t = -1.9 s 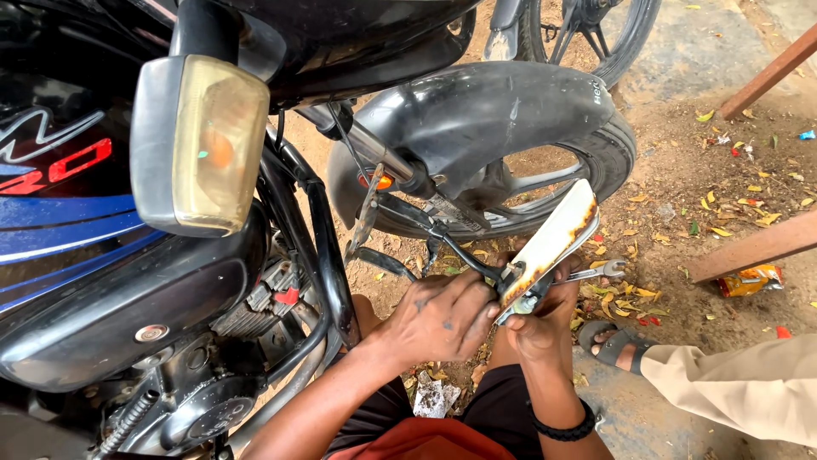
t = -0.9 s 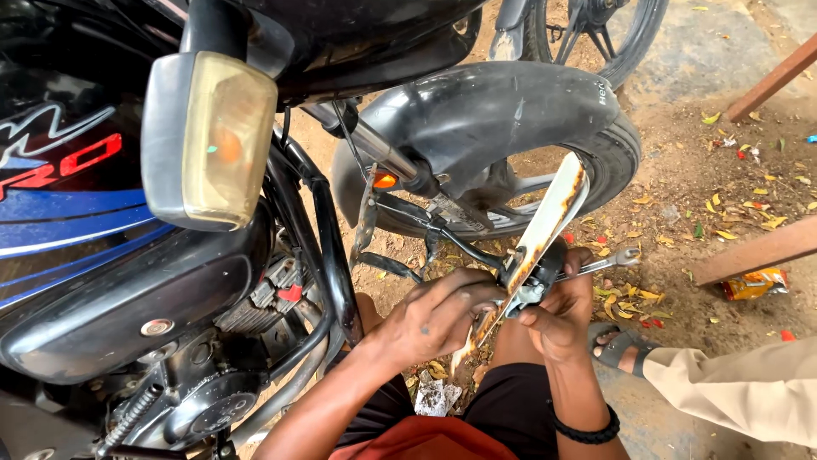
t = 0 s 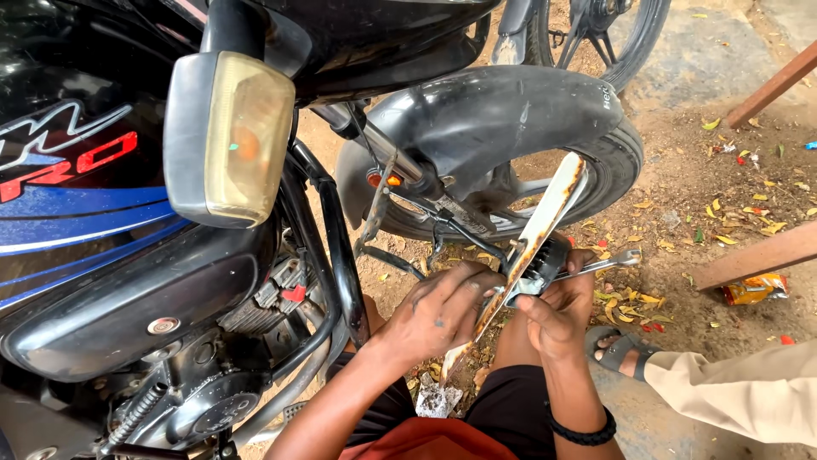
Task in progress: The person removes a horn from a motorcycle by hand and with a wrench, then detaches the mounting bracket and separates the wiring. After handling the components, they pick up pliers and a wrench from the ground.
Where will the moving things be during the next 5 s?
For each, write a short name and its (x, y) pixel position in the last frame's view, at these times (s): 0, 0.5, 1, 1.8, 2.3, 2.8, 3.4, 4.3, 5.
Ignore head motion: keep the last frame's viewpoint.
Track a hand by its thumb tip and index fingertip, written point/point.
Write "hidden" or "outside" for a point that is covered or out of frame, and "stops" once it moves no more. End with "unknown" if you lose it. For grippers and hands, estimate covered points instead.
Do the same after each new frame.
left hand: (478, 294)/(498, 274) (484, 296)/(500, 279) (486, 292)/(478, 279) (469, 312)/(491, 285) (472, 315)/(495, 286) (469, 314)/(491, 281) (473, 303)/(491, 283) (472, 300)/(490, 276) (459, 294)/(481, 273)

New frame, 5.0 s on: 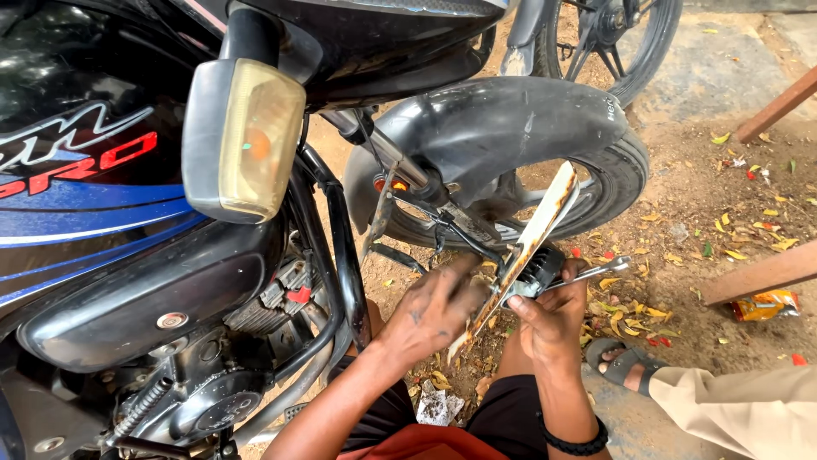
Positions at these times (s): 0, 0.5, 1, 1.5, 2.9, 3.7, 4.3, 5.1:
left hand: (463, 296)/(485, 275) (471, 294)/(488, 275) (472, 299)/(472, 276) (480, 283)/(481, 267) (474, 274)/(472, 283) (485, 279)/(476, 286) (475, 272)/(469, 278) (486, 272)/(480, 268)
right hand: (516, 299)/(561, 267) (513, 298)/(557, 265) (513, 299)/(557, 267) (511, 299)/(555, 265) (504, 302)/(550, 267) (508, 299)/(550, 267) (509, 293)/(550, 265) (503, 291)/(538, 265)

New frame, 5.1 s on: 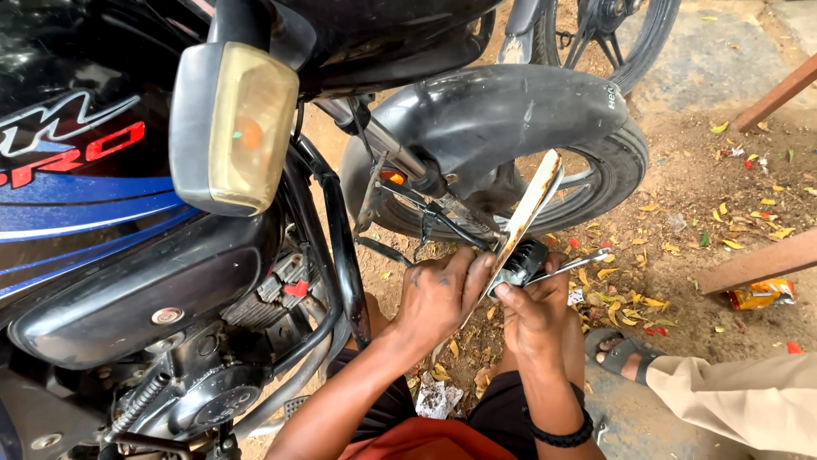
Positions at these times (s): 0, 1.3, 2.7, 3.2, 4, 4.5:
rusty white number plate with black bracket: (508, 248) (503, 251) (502, 246) (497, 260) (506, 278) (495, 291)
round black horn: (525, 261) (517, 260) (488, 270) (475, 270) (483, 279) hidden
silver wrench: (572, 264) (544, 235) (574, 395) hidden hidden hidden
left hand: (487, 267)/(480, 263) (478, 300)/(478, 275) (470, 307)/(472, 281) (463, 307)/(463, 290) (474, 324)/(477, 302) (472, 322)/(473, 304)
right hand: (503, 286)/(538, 260) (533, 280)/(507, 232) (569, 343)/(571, 345) (597, 310)/(602, 306) (445, 255)/(420, 220) (453, 270)/(434, 240)

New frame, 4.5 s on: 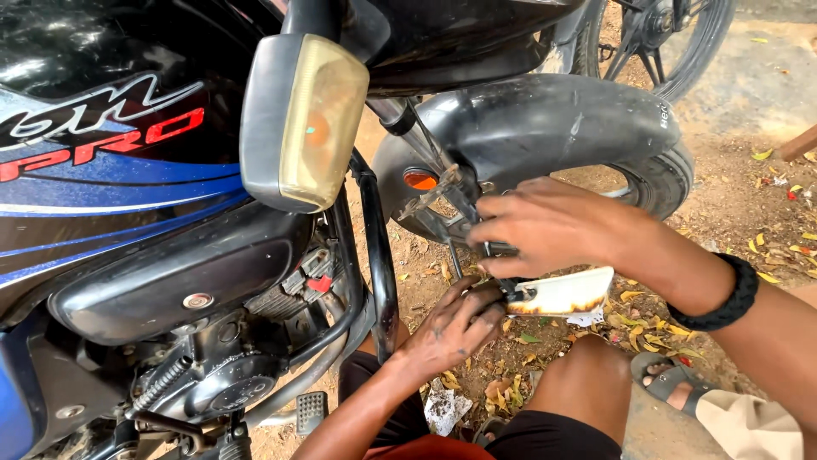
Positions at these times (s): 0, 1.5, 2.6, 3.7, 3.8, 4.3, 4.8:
rusty white number plate with black bracket: (530, 295) (503, 318) (484, 334) (436, 325) (436, 325) (432, 333) (448, 334)
left hand: (500, 325)/(504, 307) (513, 312)/(470, 254) (512, 323)/(463, 258) (458, 303)/(432, 253) (450, 325)/(433, 251) (428, 315)/(429, 255) (472, 316)/(435, 260)
right hand: (489, 270)/(470, 237) (414, 242)/(411, 232) (452, 252)/(448, 248) (627, 236)/(614, 229) (597, 249)/(591, 230) (506, 251)/(489, 237) (448, 314)/(451, 301)

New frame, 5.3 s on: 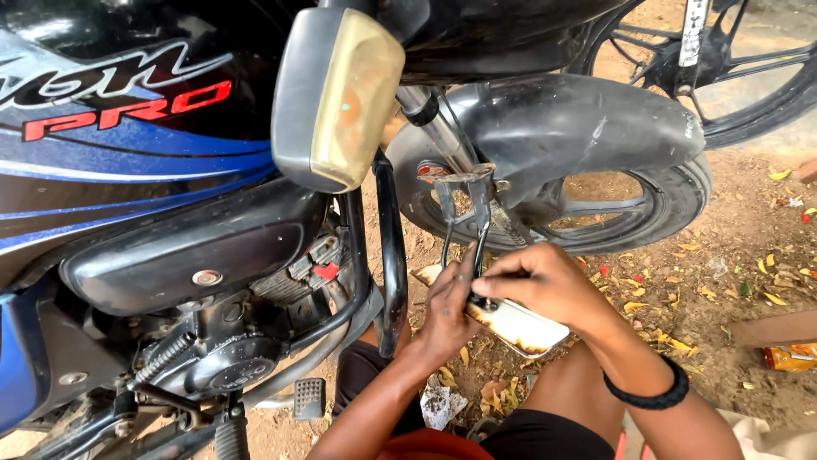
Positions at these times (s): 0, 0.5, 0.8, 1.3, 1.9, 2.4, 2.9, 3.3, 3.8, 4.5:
left hand: (492, 299)/(470, 248) (514, 334)/(472, 254) (508, 329)/(475, 259) (482, 305)/(473, 293) (471, 290)/(462, 285) (468, 292)/(474, 276) (471, 292)/(465, 284) (496, 345)/(473, 298) (480, 316)/(480, 294) (487, 320)/(482, 317)
right hand: (481, 291)/(480, 290) (517, 249)/(511, 234) (492, 302)/(479, 280) (497, 294)/(497, 294) (485, 312)/(469, 287) (488, 300)/(488, 288) (490, 283)/(482, 280) (494, 289)/(489, 290) (478, 290)/(473, 283) (462, 273)/(467, 267)

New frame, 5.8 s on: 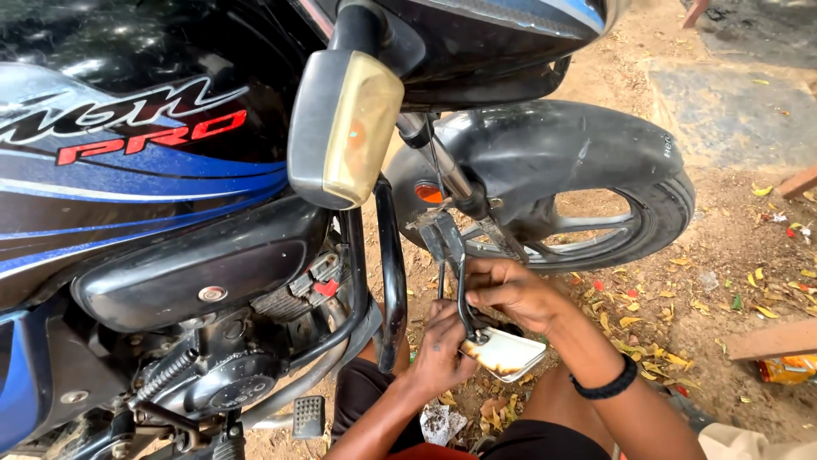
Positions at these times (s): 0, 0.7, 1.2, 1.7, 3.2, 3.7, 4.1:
rusty white number plate with black bracket: (488, 342) (469, 348) (461, 333) (459, 322) (500, 297) (486, 303) (481, 310)
round black horn: hidden (502, 338) (490, 324) hidden hidden hidden hidden
left hand: (471, 339)/(478, 331) (492, 346)/(485, 332) (485, 326)/(481, 310) (405, 323)/(413, 276) (464, 230)/(468, 219) (459, 228)/(465, 218) (453, 229)/(454, 219)
right hand: (469, 298)/(455, 280) (480, 245)/(468, 239) (451, 265)/(434, 254) (441, 264)/(435, 240) (476, 219)/(483, 196) (477, 227)/(483, 210) (466, 225)/(473, 206)

